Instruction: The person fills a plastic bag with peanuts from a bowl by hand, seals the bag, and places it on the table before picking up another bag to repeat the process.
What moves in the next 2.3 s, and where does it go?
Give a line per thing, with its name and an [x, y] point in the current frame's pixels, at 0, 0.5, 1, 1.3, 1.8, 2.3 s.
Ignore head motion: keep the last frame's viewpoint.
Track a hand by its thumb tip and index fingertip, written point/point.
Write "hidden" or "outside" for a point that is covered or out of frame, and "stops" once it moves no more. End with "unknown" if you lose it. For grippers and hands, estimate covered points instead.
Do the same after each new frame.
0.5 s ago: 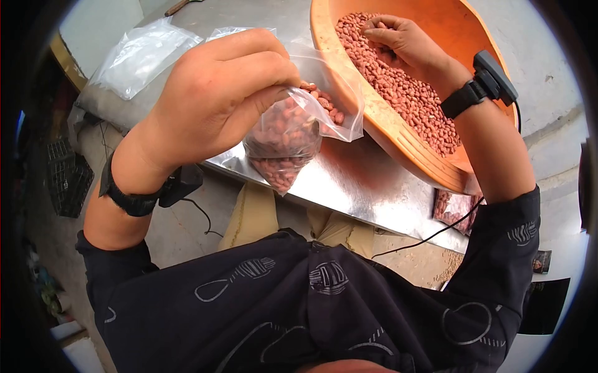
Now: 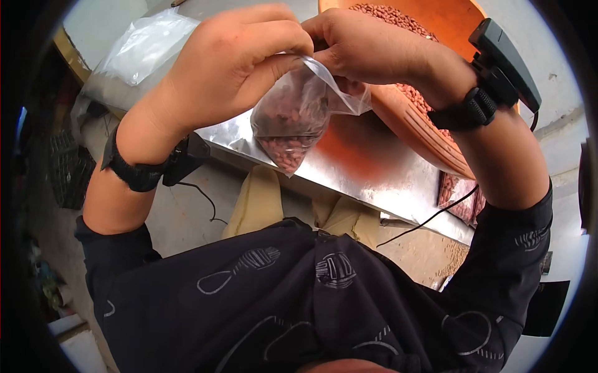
clear zip bag of peanuts: [294, 114] [291, 112] [386, 195] [401, 310] [396, 268] [398, 251]
left hand: [289, 56]/[304, 51] [260, 59]/[295, 46] [322, 138]/[331, 119] [377, 284]/[390, 289] [386, 254]/[393, 253] [389, 234]/[401, 225]
right hand: [302, 66]/[305, 65] [336, 119]/[339, 96] [459, 193]/[463, 173] [441, 300]/[448, 300] [427, 271]/[431, 269] [428, 250]/[430, 245]

